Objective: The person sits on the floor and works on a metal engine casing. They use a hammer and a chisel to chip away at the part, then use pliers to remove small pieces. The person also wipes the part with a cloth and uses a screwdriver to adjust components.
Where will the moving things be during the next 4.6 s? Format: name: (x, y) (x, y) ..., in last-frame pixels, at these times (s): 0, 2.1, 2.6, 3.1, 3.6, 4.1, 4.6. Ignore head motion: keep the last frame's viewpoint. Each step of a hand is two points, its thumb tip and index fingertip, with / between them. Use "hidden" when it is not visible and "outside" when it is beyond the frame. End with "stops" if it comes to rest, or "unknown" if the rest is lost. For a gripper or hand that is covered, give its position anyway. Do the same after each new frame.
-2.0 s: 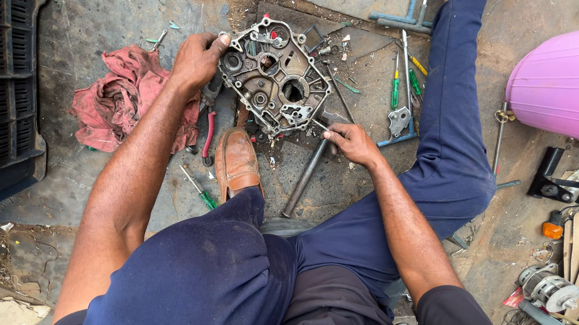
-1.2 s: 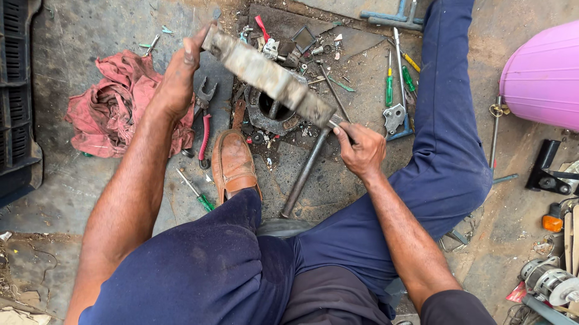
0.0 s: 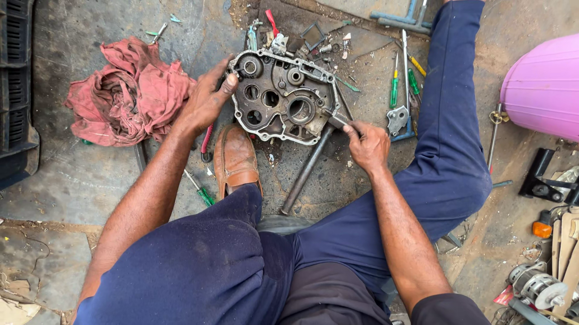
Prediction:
metal engine casing with long stud: (282, 97) (305, 36) (282, 112) (287, 110) (286, 88) (295, 73) (292, 71)
red cloth: (127, 93) (127, 93) (127, 93) (127, 93) (127, 93) (176, 73) (150, 79)
small metal plate with bushing: (397, 119) (397, 119) (397, 119) (397, 119) (397, 119) (397, 119) (410, 107)
left hand: (236, 79)/(228, 55) (229, 6)/(222, 4) (242, 117)/(221, 82) (250, 117)/(227, 83) (251, 86)/(225, 58) (208, 90)/(189, 66) (150, 93)/(143, 85)
right hand: (345, 125)/(349, 122) (378, 57)/(384, 65) (350, 127)/(356, 126) (355, 123)/(359, 122) (357, 97)/(363, 100) (375, 83)/(384, 73) (390, 117)/(408, 109)

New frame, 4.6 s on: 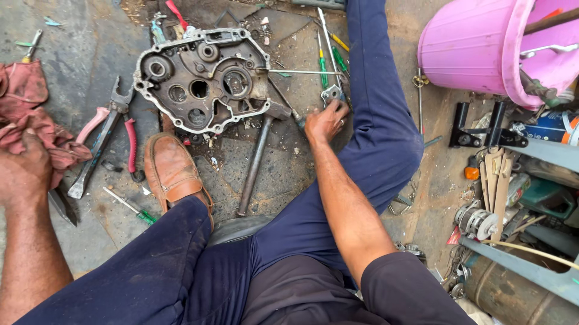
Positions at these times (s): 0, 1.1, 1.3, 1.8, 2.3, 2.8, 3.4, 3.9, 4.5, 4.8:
metal engine casing with long stud: (204, 79) (204, 79) (204, 79) (204, 84) (221, 4) outside outside stops
red cloth: (27, 122) outside stops
small metal plate with bushing: (332, 97) (247, 134) (202, 152) (165, 142) (161, 130) (160, 113) (174, 114) (167, 112) (162, 98) (163, 99)
left hand: (33, 138)/(21, 130) (210, 172)/(206, 141) (194, 154)/(197, 142) (164, 153)/(166, 145) (160, 141)/(158, 132) (162, 126)/(158, 114) (168, 142)/(173, 115) (171, 124)/(153, 112) (163, 111)/(143, 85) (163, 109)/(144, 81)
right hand: (316, 109)/(331, 98) (263, 150)/(259, 141) (222, 165)/(221, 152) (272, 83)/(284, 81) (277, 35)/(296, 56) (270, 12)/(275, 10) (260, 131)/(264, 123) (234, 150)/(245, 144) (219, 157)/(229, 150) (217, 154)/(223, 149)

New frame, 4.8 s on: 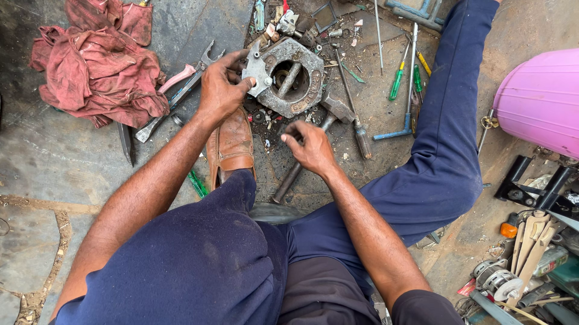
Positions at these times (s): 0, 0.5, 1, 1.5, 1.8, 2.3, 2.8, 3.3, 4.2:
small metal plate with bushing: (257, 73) (257, 78) (262, 80) (266, 82) (267, 80) (287, 74) (286, 77) (288, 82) (287, 82)
pliers with red and pink handles: (196, 72) (196, 72) (196, 72) (196, 72) (196, 72) (201, 77) (233, 115) (249, 116) (248, 115)
long blue steel chisel: (168, 107) (168, 107) (187, 91) (152, 27) (164, 38) stops
left hand: (254, 83)/(246, 53) (230, 89)/(219, 62) (189, 108)/(174, 95) (156, 47)/(137, 33) (206, 93)/(183, 82) (200, 102)/(186, 88) (235, 138)/(236, 129) (249, 137)/(248, 129) (245, 126)/(255, 123)
right hand: (284, 138)/(289, 136) (270, 89)/(271, 79) (276, 90)/(278, 84) (278, 90)/(280, 83) (279, 91)/(279, 86) (288, 92)/(283, 89) (284, 92)/(287, 91) (302, 89)/(304, 84) (287, 90)/(291, 84)

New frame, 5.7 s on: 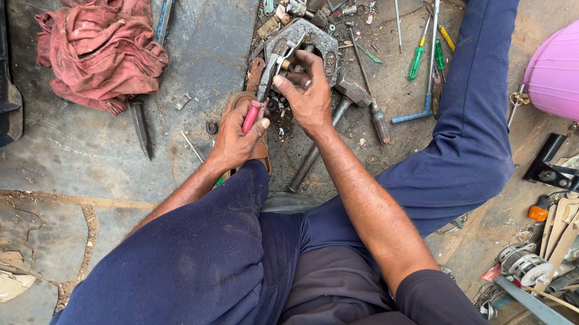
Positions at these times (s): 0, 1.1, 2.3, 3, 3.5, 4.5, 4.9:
small metal plate with bushing: (289, 54) (286, 37) (296, 16) (313, 9) (316, 9) (307, 13) (303, 15)
pliers with red and pink handles: (259, 99) (253, 85) (254, 52) (265, 32) (269, 21) (257, 13) (252, 38)
hammer with steel handle: (318, 147) (318, 147) (318, 147) (329, 135) (331, 131) (327, 71) (355, 96)
left hand: (266, 120)/(262, 113) (266, 113)/(255, 100) (248, 79)/(240, 71) (247, 55)/(249, 40) (242, 50)/(249, 31) (232, 46)/(236, 33) (227, 67)/(231, 54)
right hand: (276, 79)/(299, 53) (286, 61)/(301, 22) (311, 95)/(325, 64) (341, 116)/(359, 106) (330, 122)/(333, 121) (325, 73)/(332, 37) (349, 98)/(370, 74)

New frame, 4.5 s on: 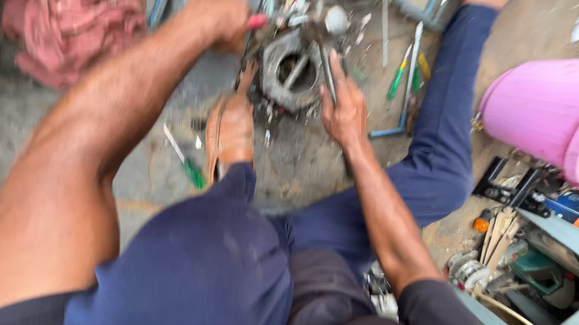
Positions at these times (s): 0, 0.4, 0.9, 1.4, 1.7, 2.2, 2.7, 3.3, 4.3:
small metal plate with bushing: (308, 28) (305, 30) (291, 53) (290, 42) (304, 71) (310, 70) (305, 45) (301, 47) (315, 57)
pliers with red and pink handles: (260, 21) (254, 44) (240, 75) (244, 88) (254, 102) (250, 106) (244, 102) (245, 102) (246, 91)
hammer with steel handle: (331, 86) (350, 112) (337, 123) (327, 123) (328, 126) (319, 136) stops
left hand: (232, 49)/(237, 37) (227, 69)/(232, 57) (228, 91)/(228, 72) (244, 120)/(245, 115) (251, 134)/(255, 127) (238, 133)/(253, 119) (238, 132)/(249, 124) (239, 130)/(250, 117) (245, 122)/(252, 110)
right hand: (324, 87)/(336, 55) (343, 112)/(363, 92) (335, 113)/(343, 109) (325, 116)/(339, 120) (329, 109)/(340, 101) (311, 85)/(319, 69) (312, 60)/(321, 43) (334, 92)/(353, 82) (318, 69)/(324, 64)

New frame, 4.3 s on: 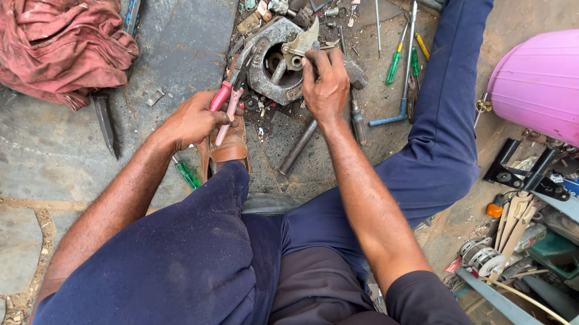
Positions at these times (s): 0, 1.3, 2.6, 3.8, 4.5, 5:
small metal plate with bushing: (301, 47) (293, 34) stops
pliers with red and pink handles: (231, 88) (236, 96) (220, 101) (214, 88) outside outside
hammer with steel handle: (310, 131) (336, 114) (291, 111) (330, 113) (330, 120) (330, 118)
left hand: (231, 120)/(238, 107) (236, 125)/(246, 97) (230, 121)/(225, 90) (228, 108)/(224, 88) (291, 13)/outside (310, 7)/outside
right hand: (303, 60)/(309, 54) (325, 117)/(322, 117) (312, 122)/(312, 95) (324, 110)/(330, 99) (317, 119)/(328, 106) (316, 121)/(325, 106)

